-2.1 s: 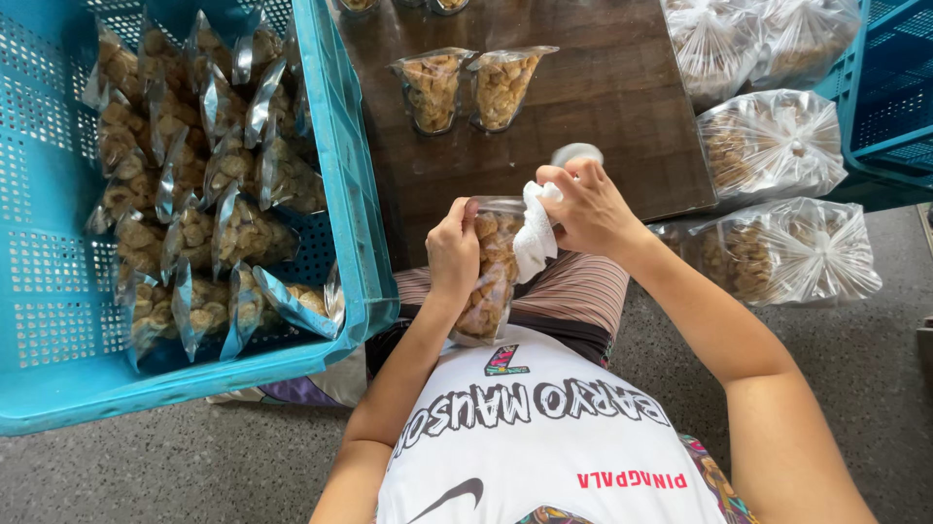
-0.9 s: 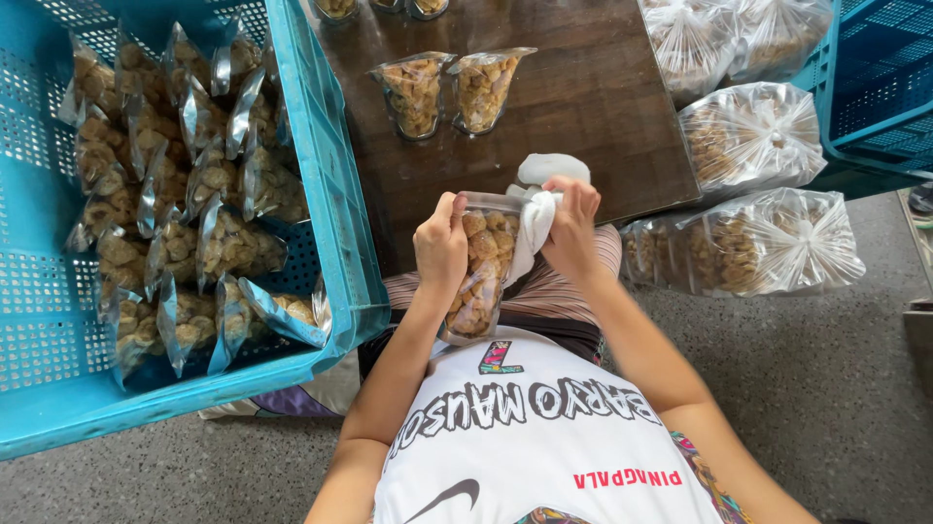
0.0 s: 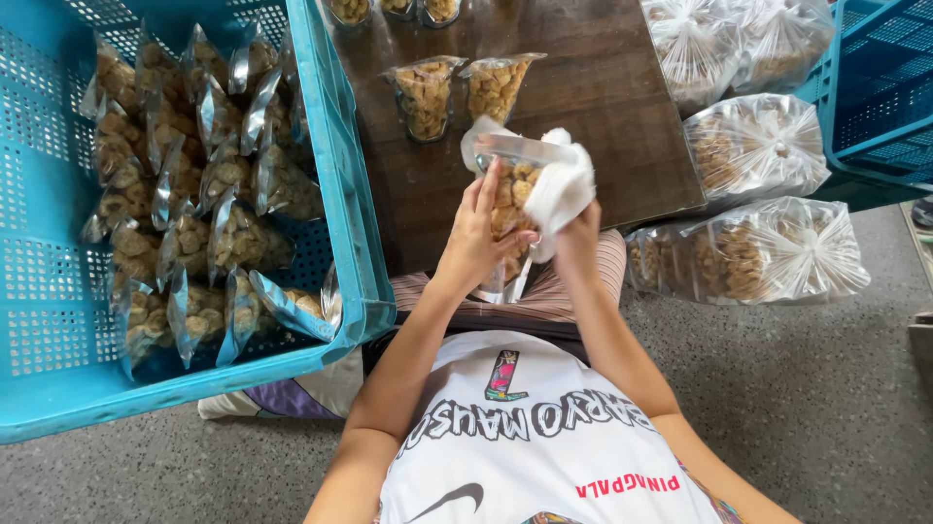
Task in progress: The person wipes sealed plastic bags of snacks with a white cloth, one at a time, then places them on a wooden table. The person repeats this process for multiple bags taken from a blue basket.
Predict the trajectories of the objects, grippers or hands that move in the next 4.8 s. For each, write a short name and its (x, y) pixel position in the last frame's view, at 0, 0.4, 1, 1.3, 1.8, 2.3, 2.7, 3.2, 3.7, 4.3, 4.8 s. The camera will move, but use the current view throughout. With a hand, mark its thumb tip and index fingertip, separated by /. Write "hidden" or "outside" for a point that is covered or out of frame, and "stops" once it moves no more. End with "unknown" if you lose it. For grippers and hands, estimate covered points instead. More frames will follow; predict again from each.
white cloth: (560, 189) (555, 197) (524, 202) (523, 245) (508, 253) (538, 238) (554, 215) (523, 227) (492, 207) (467, 164) (487, 149)
clear snack pouch with foil back: (510, 215) (509, 231) (490, 211) (474, 182) (439, 162) (503, 154) (529, 159) (488, 164) (482, 147) (395, 110) (405, 63)
clear snack pouch with foil back: (496, 89) (496, 89) (496, 89) (496, 89) (496, 89) (496, 89) (496, 89) (496, 89) (496, 89) (496, 89) (516, 59)
clear snack pouch with foil back: (424, 98) (424, 98) (424, 98) (424, 98) (424, 98) (424, 98) (424, 98) (424, 98) (424, 98) (424, 98) (463, 50)
left hand: (537, 240)/(495, 159) (493, 200)/(489, 162) (511, 238)/(472, 184) (477, 218)/(466, 173) (405, 191)/(438, 163) (466, 144)/(483, 125) (515, 220)/(499, 162) (455, 150)/(484, 139) (471, 122)/(470, 103) (422, 97)/(373, 102) (431, 54)/(378, 38)
right hand: (553, 200)/(556, 180) (535, 214)/(538, 170) (487, 242)/(499, 207) (480, 259)/(502, 214) (481, 263)/(502, 217) (504, 261)/(526, 210) (529, 157)/(566, 103) (499, 216)/(511, 179) (498, 150)/(488, 137) (458, 127)/(457, 99) (499, 104)/(498, 71)

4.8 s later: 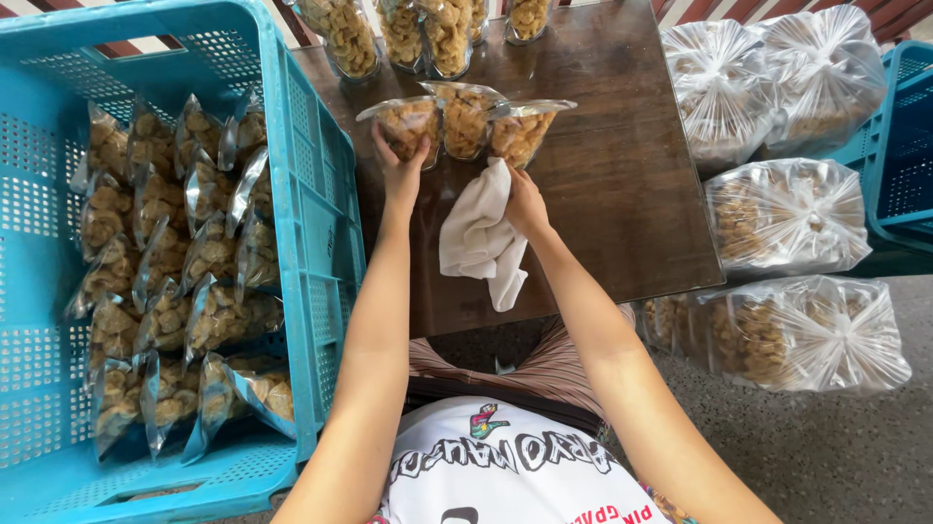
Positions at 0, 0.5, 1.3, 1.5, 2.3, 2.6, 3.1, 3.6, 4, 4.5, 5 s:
white cloth: (483, 236) (486, 268) (464, 360) (438, 352) (386, 358) (433, 390) (547, 416) (519, 388) (534, 390) (464, 401) (456, 427)
clear snack pouch with foil back: (252, 189) (252, 189) (252, 189) (242, 200) (254, 244) (343, 381) (472, 343) (455, 379) (458, 390) (473, 395) (474, 409)
left hand: (427, 135)/(372, 114) (505, 294)/(463, 237) (206, 270)/(197, 251) (262, 283)/(218, 242) outside outside (389, 404)/(395, 386) (420, 387)/(421, 387) (417, 390)/(418, 379) (420, 393)/(445, 381) (434, 396)/(450, 376)
right hand: (498, 190)/(499, 155) (465, 264)/(487, 204) (452, 311)/(454, 308) (424, 316)/(428, 309) (386, 368)/(381, 347) (429, 393)/(418, 367) (539, 402)/(536, 372) (507, 387)/(502, 371) (521, 393)/(521, 372) (480, 403)/(473, 392) (464, 445)/(434, 408)

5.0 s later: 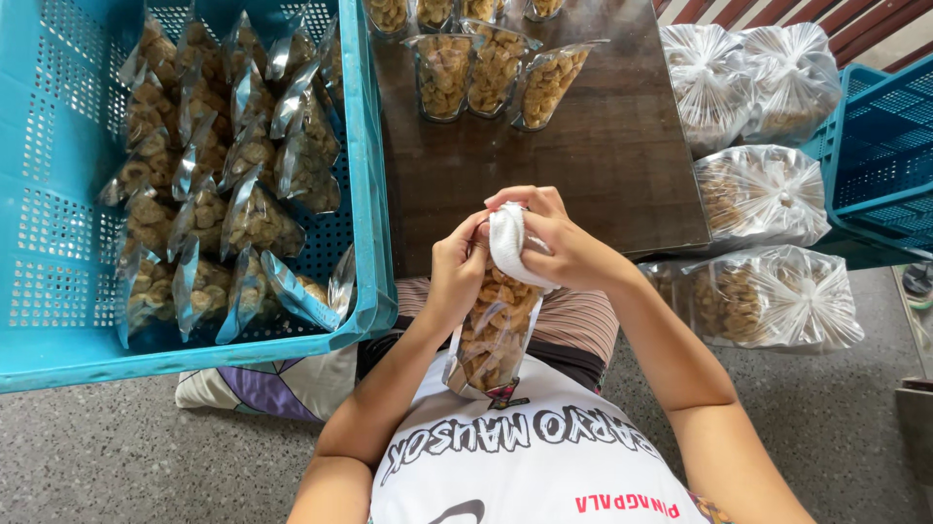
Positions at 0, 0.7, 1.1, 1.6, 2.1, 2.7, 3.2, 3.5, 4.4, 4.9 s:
white cloth: (510, 243) (515, 250) (551, 248) (525, 276) (533, 277) (533, 268) (553, 238) (540, 246) (496, 249) (496, 224)
clear snack pouch with foil back: (496, 317) (490, 321) (494, 317) (497, 327) (472, 310) (469, 296) (502, 250) (507, 225) (466, 187) (479, 177)
left hand: (488, 226)/(501, 213) (477, 233)/(492, 228) (477, 243)/(478, 237) (483, 247)/(493, 232) (473, 224)/(469, 227) (464, 206)/(463, 211) (467, 158)/(451, 158) (512, 223)/(482, 187) (457, 220)/(473, 182) (462, 216)/(480, 180)
right hand: (517, 260)/(492, 228) (519, 269)/(512, 230) (541, 263)/(548, 226) (510, 258)/(513, 246) (539, 260)/(543, 246) (535, 237)/(534, 225) (519, 233)/(509, 223) (519, 237)/(515, 220) (477, 228)/(512, 188) (482, 232)/(486, 210)

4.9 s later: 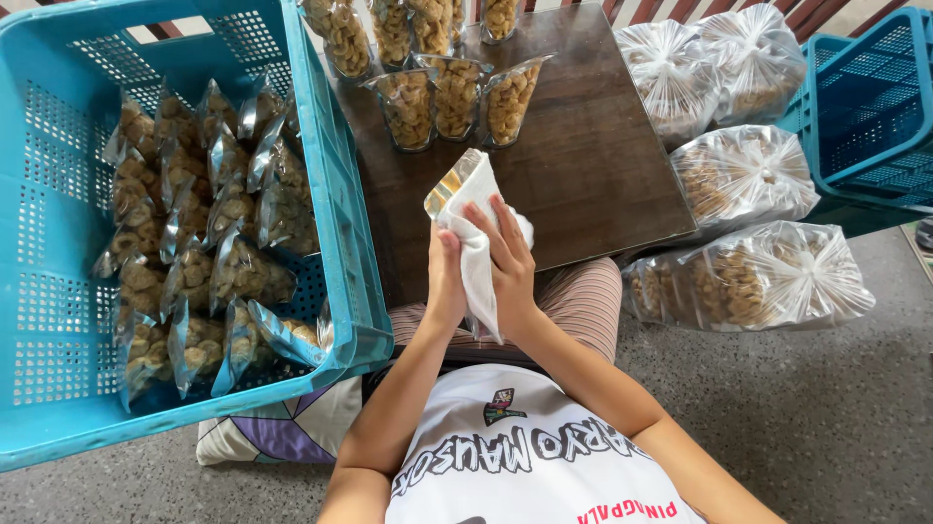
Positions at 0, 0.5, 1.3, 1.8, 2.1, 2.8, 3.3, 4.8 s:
white cloth: (478, 240) (486, 272) (516, 308) (500, 293) (492, 287) (484, 252) (473, 217) (481, 233)
clear snack pouch with foil back: (455, 196) (426, 181) (455, 196) (466, 195) (471, 200) (452, 163) (452, 123) (438, 122)
left hand: (440, 237)/(460, 199) (388, 219)/(423, 185) (378, 206)/(414, 187) (407, 190)/(460, 164) (455, 234)/(465, 193) (421, 146)/(429, 146) (428, 113)/(430, 108) (281, 142)/(258, 128)
right hand: (466, 250)/(465, 228) (457, 262)/(478, 216) (475, 281)/(499, 236) (477, 307)/(478, 251) (469, 218)/(485, 157) (502, 225)/(501, 203) (474, 175)/(467, 163) (515, 174)/(468, 158)

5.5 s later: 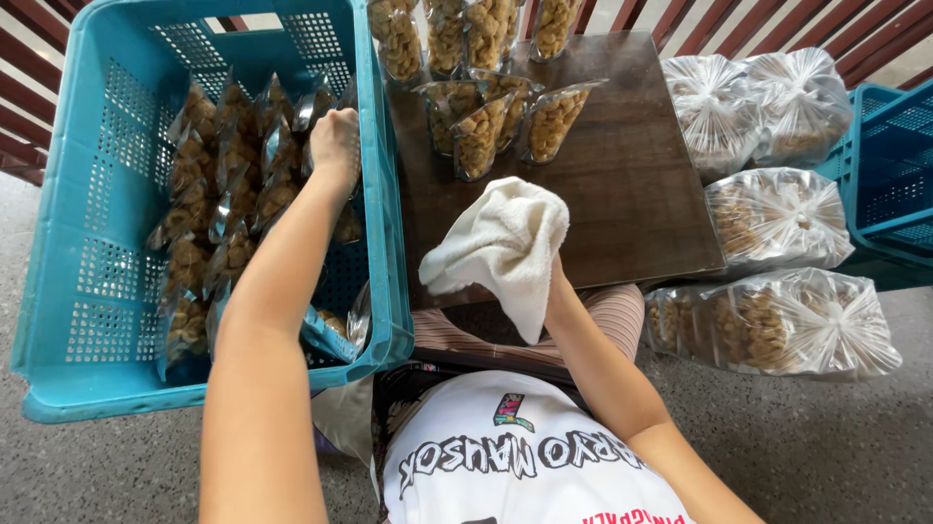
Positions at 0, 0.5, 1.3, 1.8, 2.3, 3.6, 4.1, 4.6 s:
white cloth: (503, 247) (503, 267) (590, 319) (538, 310) (565, 325) (590, 254) (543, 305) (568, 285)
clear snack pouch with foil back: (344, 146) (345, 215) (516, 375) (505, 378) (519, 374) (507, 341) (495, 341) (514, 317)
left hand: (348, 125)/(350, 131) (192, 203)/(190, 201) (543, 272)/(533, 286) (515, 292)/(513, 283) (521, 284)/(529, 279) (500, 250)/(500, 253) (514, 270)/(523, 261) (508, 228)/(507, 232)
right hand: (491, 222)/(477, 206) (480, 248)/(467, 229) (567, 301)/(551, 289) (536, 318)/(527, 288) (538, 301)/(523, 284) (595, 236)/(583, 233) (528, 280)/(544, 276) (574, 273)/(572, 265)

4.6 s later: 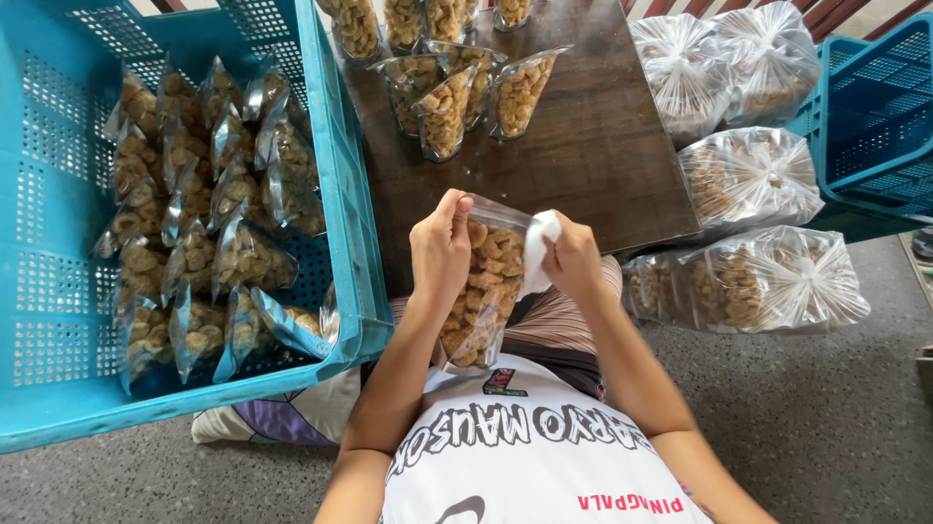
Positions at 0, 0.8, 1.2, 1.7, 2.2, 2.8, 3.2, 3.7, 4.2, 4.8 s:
white cloth: (539, 250) (496, 270) (497, 244) (485, 228) (487, 215) (502, 243) (499, 281) (530, 191) (492, 234) (502, 233)
clear snack pouch with foil back: (483, 287) (496, 183) (464, 179) (465, 179) (465, 185) (485, 180) (466, 169) (482, 168) (460, 166) (506, 123)
left hand: (467, 196)/(468, 201) (489, 200)/(465, 164) (448, 223)/(465, 182) (447, 206)/(465, 181) (482, 224)/(457, 184) (507, 218)/(470, 174) (431, 187)/(449, 165) (438, 201)/(465, 153) (437, 181)/(434, 140) (497, 149)/(496, 110)
right hand: (544, 238)/(541, 230) (504, 257)/(511, 214) (466, 247)/(452, 203) (490, 229)/(510, 184) (510, 197)/(498, 164) (492, 218)/(530, 164) (525, 249)/(509, 225) (477, 262)/(469, 232) (475, 243)/(491, 207) (500, 198)/(498, 183)

